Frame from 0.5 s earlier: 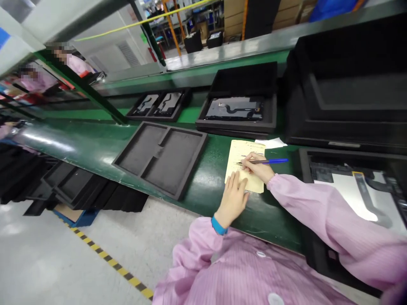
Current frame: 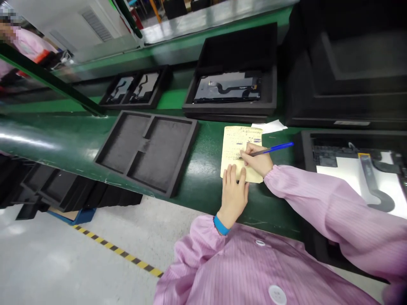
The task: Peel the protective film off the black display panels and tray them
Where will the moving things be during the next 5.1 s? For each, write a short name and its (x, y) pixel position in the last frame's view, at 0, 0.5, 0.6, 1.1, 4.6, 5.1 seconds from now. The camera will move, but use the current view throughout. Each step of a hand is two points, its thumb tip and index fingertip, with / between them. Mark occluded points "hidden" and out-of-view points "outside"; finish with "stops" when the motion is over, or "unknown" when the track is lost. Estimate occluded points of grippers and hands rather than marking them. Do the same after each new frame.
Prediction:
black two-compartment foam tray: (147, 150) (147, 150) (147, 150) (146, 150) (158, 151) (158, 151)
blue ballpoint pen: (267, 151) (268, 149) (268, 149) (259, 146) (276, 144) (276, 144)
black display panel: (362, 178) (362, 178) (362, 178) (362, 178) outside hidden
deep black foam tray: (356, 51) (356, 51) (356, 51) (356, 51) (356, 51) outside
left hand: (246, 183)/(244, 169) (246, 182)/(244, 169) (246, 183)/(244, 170) (184, 165)/(175, 158) unknown
right hand: (239, 152)/(250, 158) (243, 153)/(251, 157) (243, 153)/(251, 157) (262, 145)/(250, 134) unknown

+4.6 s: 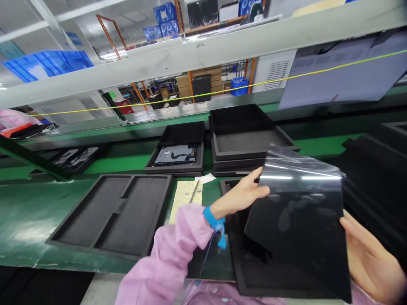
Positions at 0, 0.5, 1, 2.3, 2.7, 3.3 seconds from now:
black display panel: (299, 222) hidden hidden (235, 146) hidden hidden
deep black foam tray: (247, 131) (253, 105) (248, 129) (212, 118) (235, 115) (245, 133)
left hand: (269, 186)/(268, 163) (224, 128)/(223, 124) (232, 148)/(230, 143) (191, 137)/(186, 134) (209, 137)/(205, 133) (236, 160)/(235, 152)

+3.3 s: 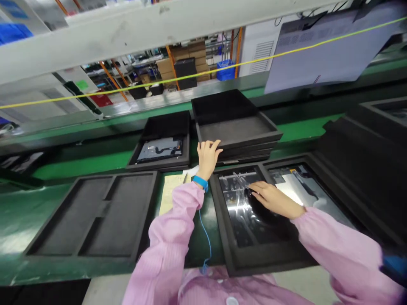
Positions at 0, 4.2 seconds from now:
black display panel: (248, 208) (257, 228)
deep black foam tray: (232, 120) (244, 124)
left hand: (221, 150)/(221, 141) (188, 175)/(190, 166)
right hand: (253, 193)/(246, 189) (260, 146)/(273, 161)

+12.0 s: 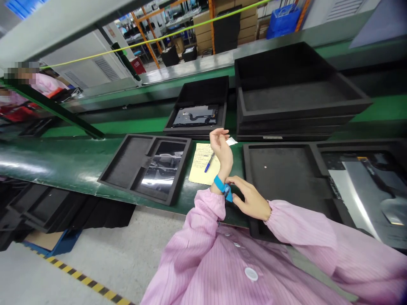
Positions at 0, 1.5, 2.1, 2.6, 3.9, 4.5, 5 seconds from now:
black display panel: (369, 193) (369, 193) (369, 193) (369, 193) (369, 193) (369, 193) (384, 210)
left hand: (223, 136)/(225, 132) (213, 130)/(208, 125) (209, 129)/(203, 125) (213, 128)/(210, 125) (218, 131)/(220, 127) (248, 164)/(250, 165) (256, 164)/(259, 163)
right hand: (235, 191)/(226, 185) (229, 190)/(225, 182) (229, 189)/(224, 182) (226, 191)/(222, 180) (222, 192)/(225, 192) (302, 174)/(298, 172) (329, 156)/(336, 155)

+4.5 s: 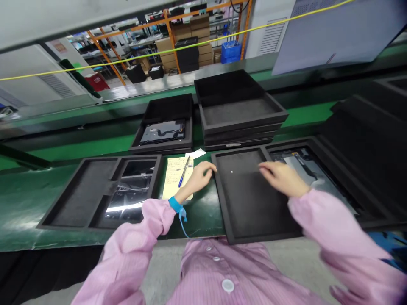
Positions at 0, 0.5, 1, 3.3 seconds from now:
black display panel: (312, 180) (305, 190) (241, 185) (234, 198)
left hand: (213, 172)/(214, 173) (220, 171)/(222, 170) (229, 170)/(221, 157) (205, 214)/(188, 177)
right hand: (255, 173)/(253, 172) (271, 155)/(276, 154) (244, 227)/(237, 222) (267, 254)/(252, 240)

